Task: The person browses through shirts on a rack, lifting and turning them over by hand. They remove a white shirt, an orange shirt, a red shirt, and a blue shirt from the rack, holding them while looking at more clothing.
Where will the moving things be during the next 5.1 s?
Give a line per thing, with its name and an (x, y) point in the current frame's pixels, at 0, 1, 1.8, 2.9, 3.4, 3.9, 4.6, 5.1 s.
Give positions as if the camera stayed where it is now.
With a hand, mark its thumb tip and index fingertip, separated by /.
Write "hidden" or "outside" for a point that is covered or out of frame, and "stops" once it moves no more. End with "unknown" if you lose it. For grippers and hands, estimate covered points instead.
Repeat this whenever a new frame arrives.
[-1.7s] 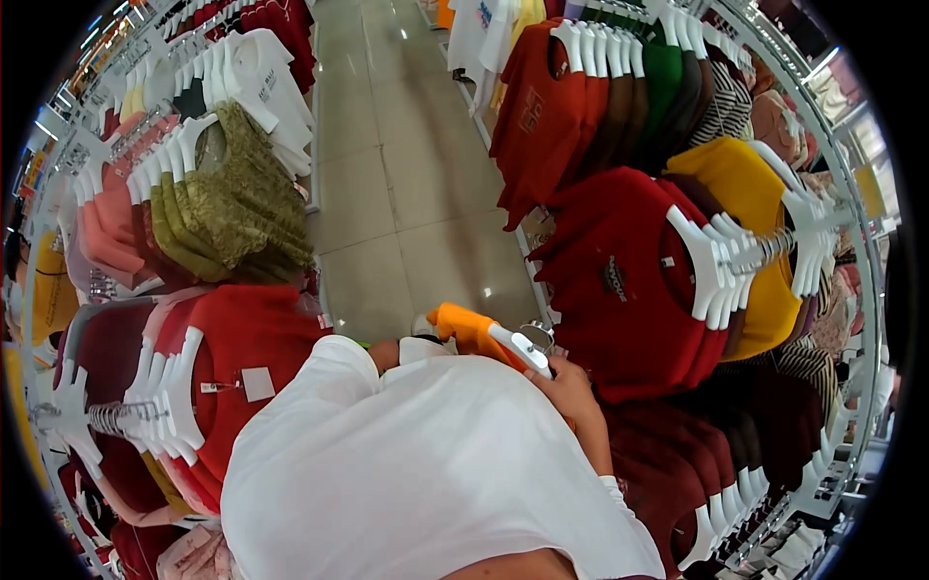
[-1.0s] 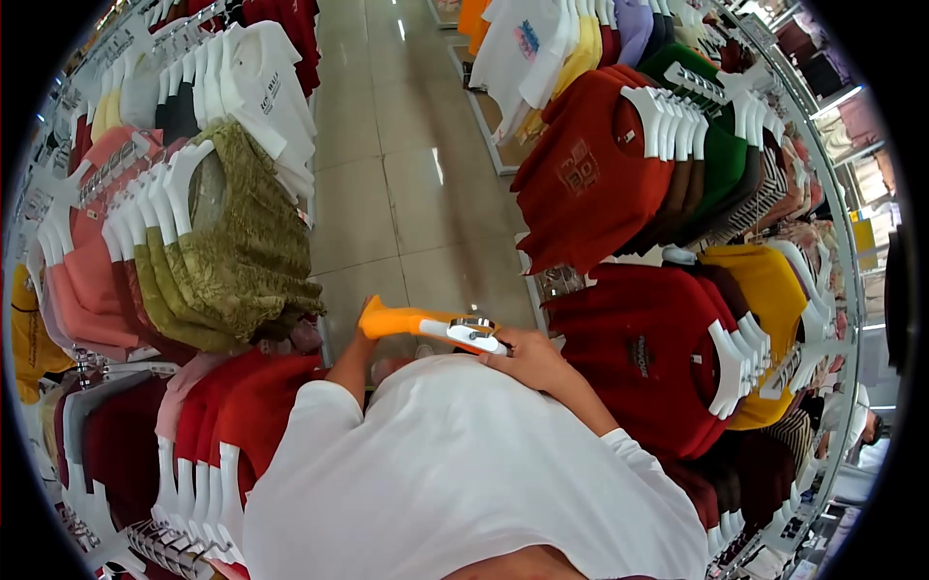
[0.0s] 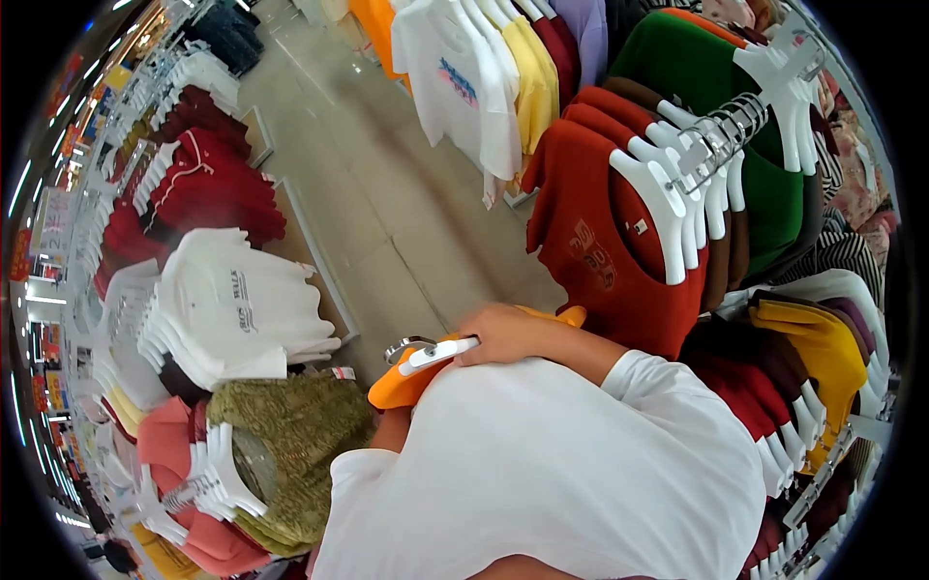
orange printed T-shirt on hanger: (409, 381) (310, 265) (290, 156) (344, 14) (356, 10) stops
left hand: (435, 354)/(434, 347) (338, 264)/(347, 264) (325, 175)/(326, 179) (310, 106)/(310, 107) (317, 98)/(317, 103) (329, 97)/(330, 102) (338, 100)/(338, 105) (339, 101)/(339, 107)
right hand: (460, 364)/(472, 350) (308, 225)/(328, 221) (296, 103)/(311, 105) outside outside outside outside outside

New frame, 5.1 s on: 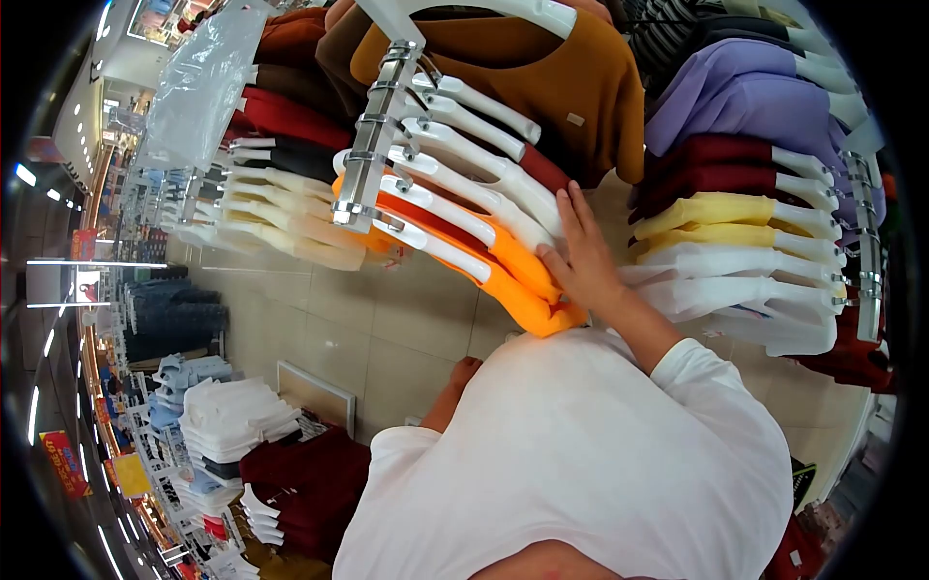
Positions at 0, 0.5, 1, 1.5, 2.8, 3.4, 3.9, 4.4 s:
orange printed T-shirt on hanger: (479, 283) (479, 283) (479, 283) (416, 265) (424, 276) (431, 259) (433, 263) (422, 271)
orange printed T-shirt on hanger: (501, 246) (501, 246) (501, 246) (456, 230) (448, 255) (440, 208) (448, 196) (487, 219)
white printed T-shirt on hanger: (508, 215) (508, 215) (512, 216) (506, 204) (488, 206) (507, 176) (514, 172) (507, 203)
white printed T-shirt on hanger: (525, 190) (525, 190) (525, 190) (525, 190) (554, 152) (550, 143) (550, 143) (544, 173)
left hand: (481, 361)/(479, 362) (481, 365)/(479, 367) (478, 367)/(475, 369) (543, 309)/(539, 287) (520, 337)/(518, 306) (556, 286)/(559, 253) (558, 277)/(556, 253) (545, 305)/(531, 299)
right hand: (545, 248)/(562, 192) (552, 239)/(573, 188) (550, 262)/(555, 233) (541, 247)/(552, 211) (565, 211)/(573, 174) (557, 208)/(567, 173) (568, 213)/(570, 179) (550, 250)/(560, 197)

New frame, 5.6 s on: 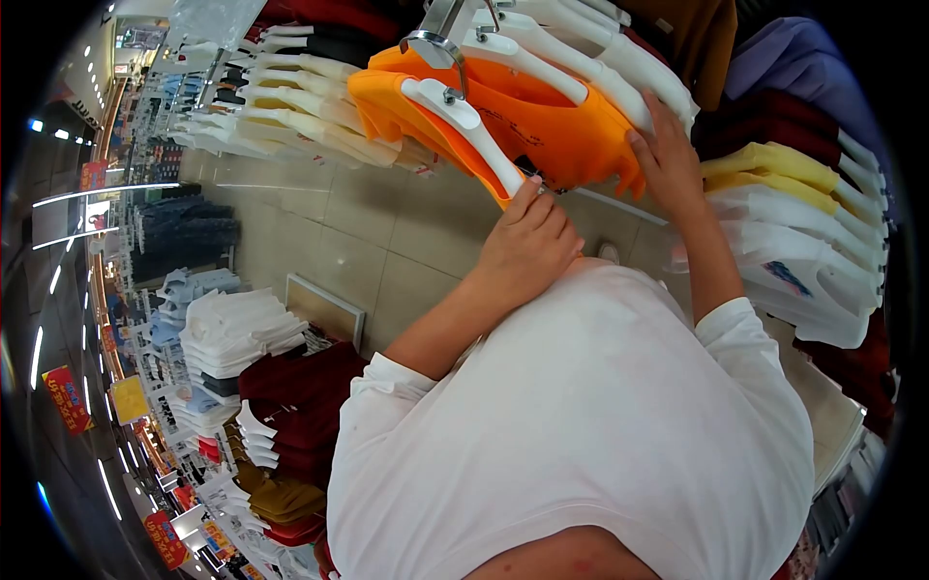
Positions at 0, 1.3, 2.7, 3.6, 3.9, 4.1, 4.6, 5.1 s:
orange printed T-shirt on hanger: (443, 138) (476, 147) (480, 141) (475, 140) (469, 129) (478, 146) (483, 141) (488, 155)
orange printed T-shirt on hanger: (552, 123) (514, 103) (462, 111) (461, 119) (488, 116) (524, 110) (438, 56) (444, 56)
white printed T-shirt on hanger: (602, 80) (557, 79) (574, 90) (572, 86) (585, 78) (567, 80) (561, 98) (569, 102)
white printed T-shirt on hanger: (639, 65) (618, 68) (599, 75) (596, 87) (617, 72) (598, 64) (575, 67) (575, 67)
left hand: (572, 242)/(564, 232) (636, 175)/(646, 139) (617, 177)/(639, 136) (620, 183)/(637, 136) (614, 183)/(619, 135) (615, 189)/(614, 147) (628, 194)/(619, 152) (631, 215)/(630, 168)
right hand: (634, 131)/(645, 91) (648, 145)/(639, 120) (641, 144)/(653, 115) (659, 134)/(666, 98) (669, 138)/(675, 91) (640, 151)/(640, 99) (611, 46)/outside outside

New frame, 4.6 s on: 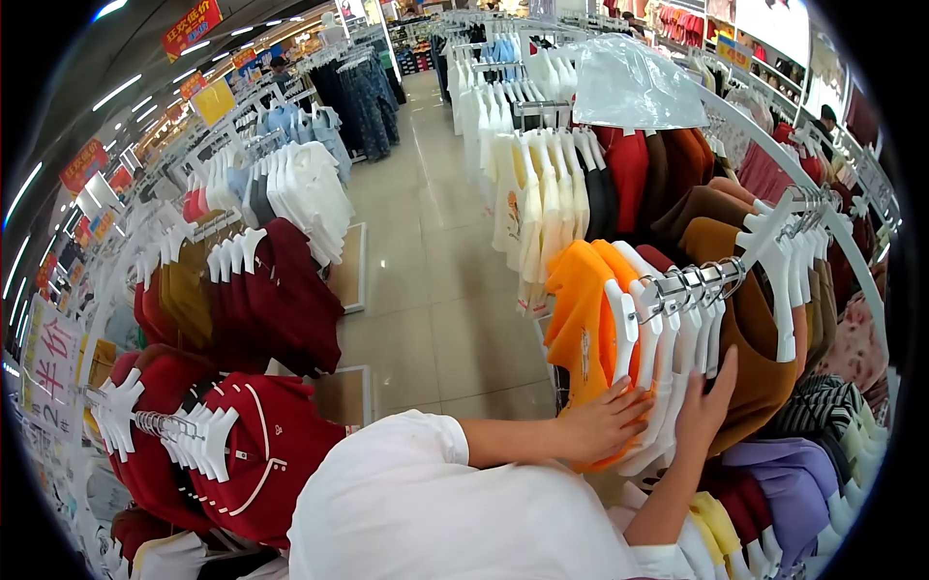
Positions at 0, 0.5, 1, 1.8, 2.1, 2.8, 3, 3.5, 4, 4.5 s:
orange printed T-shirt on hanger: (588, 341) (582, 349) (585, 353) (582, 356) (590, 368) stops
orange printed T-shirt on hanger: (621, 270) (622, 275) (624, 275) (622, 278) (597, 276) stops
white printed T-shirt on hanger: (656, 370) (658, 375) (661, 377) (651, 385) (634, 336) hidden hidden hidden hidden hidden
dark red top on hanger: (302, 290) (302, 290) (302, 290) (302, 290) (302, 290) (302, 290) (302, 290) (302, 290) (291, 269) (304, 253)
left hand: (624, 443)/(644, 421) (615, 452)/(641, 432) (617, 458)/(639, 441) (595, 468)/(623, 451) (548, 431)/(567, 408) (382, 433)/(382, 436) (381, 425)/(382, 429) (337, 320)/(345, 322) (252, 251)/(259, 247) (273, 210)/(278, 206)
right hand: (701, 374)/(731, 347) (733, 277)/(746, 265) (726, 283)/(741, 270) (723, 279)/(741, 267) (682, 249)/(691, 231) (655, 242)/(663, 251) (623, 239)/(649, 265) (607, 241)/(628, 257) (623, 227)/(673, 240) (601, 170)/(617, 182)

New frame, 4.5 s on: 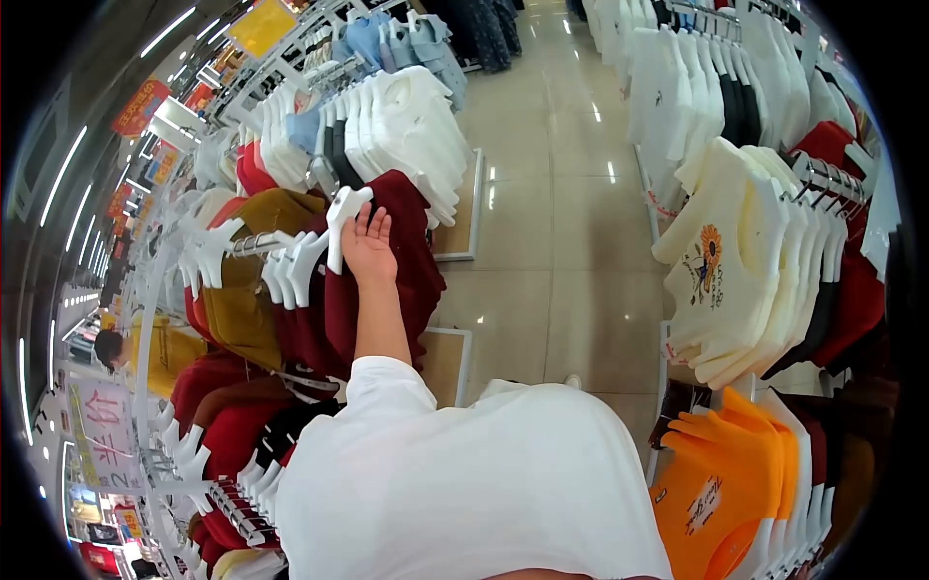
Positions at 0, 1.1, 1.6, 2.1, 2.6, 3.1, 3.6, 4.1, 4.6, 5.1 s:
dark red top on hanger: (404, 261) (490, 187) (471, 212) (466, 180) (488, 122) (492, 122) (497, 112) (489, 98) (455, 117) (417, 154)
white top on hanger: (431, 138) (431, 138) (431, 138) (431, 138) (414, 132) (416, 141) (413, 142) (423, 178) (444, 210) (457, 219)
left hand: (347, 222)/(356, 208) (487, 118)/(488, 105) (482, 149)/(482, 132) (456, 110)/(461, 103) (387, 89)/(391, 89) (378, 95)/(385, 92) (391, 76)/(391, 76) (399, 106)/(393, 109) (420, 119)/(404, 119) (433, 127)/(421, 126)

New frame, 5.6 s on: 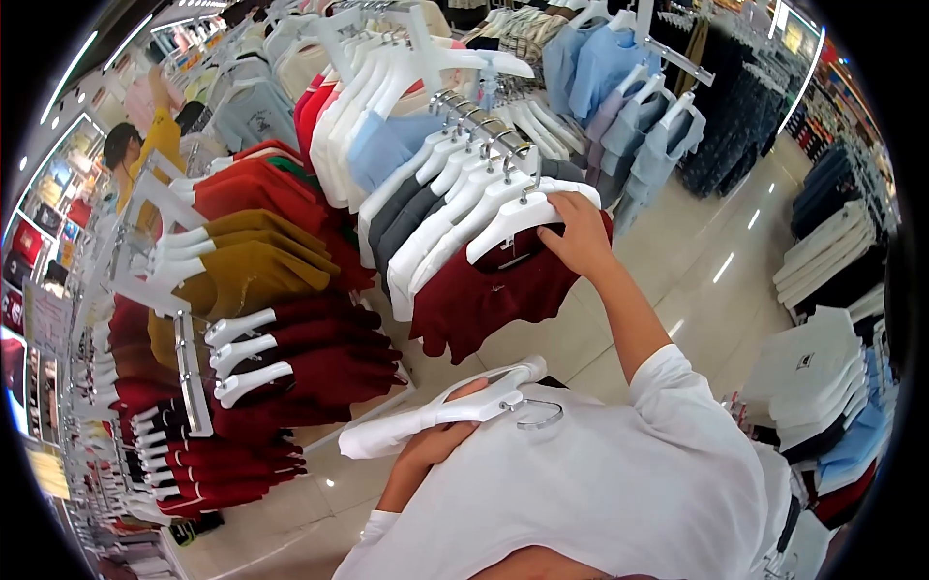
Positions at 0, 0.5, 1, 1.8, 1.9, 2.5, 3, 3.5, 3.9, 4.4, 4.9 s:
white top on hanger: (440, 412) (463, 406) (463, 414) (551, 376) (580, 364) (676, 307) (690, 256) (672, 198) (668, 186) (689, 169) (692, 147)
light blue buttoned top on hanger: (660, 157) (660, 157) (660, 157) (660, 157) (660, 157) (660, 157) (660, 157) (660, 157) (651, 151) (683, 125) (709, 126)
left hand: (480, 420)/(485, 385) (506, 425)/(516, 388) (503, 429)/(513, 392) (605, 387)/(608, 357) (634, 375)/(635, 346) (720, 350)/(712, 342) (731, 284)/(728, 277) (719, 209)/(721, 194) (715, 178)/(707, 164) (721, 151)/(709, 141) (721, 129)/(704, 124)
right hand: (545, 228)/(548, 197) (501, 151)/(505, 126) (503, 153)/(508, 128) (623, 258)/(607, 238) (641, 296)/(626, 275) (732, 309)/(717, 313) (736, 247)/(725, 251) (719, 141)/(707, 144) (689, 101)/(676, 103) (708, 85)/(696, 84) (734, 91)/(722, 90)

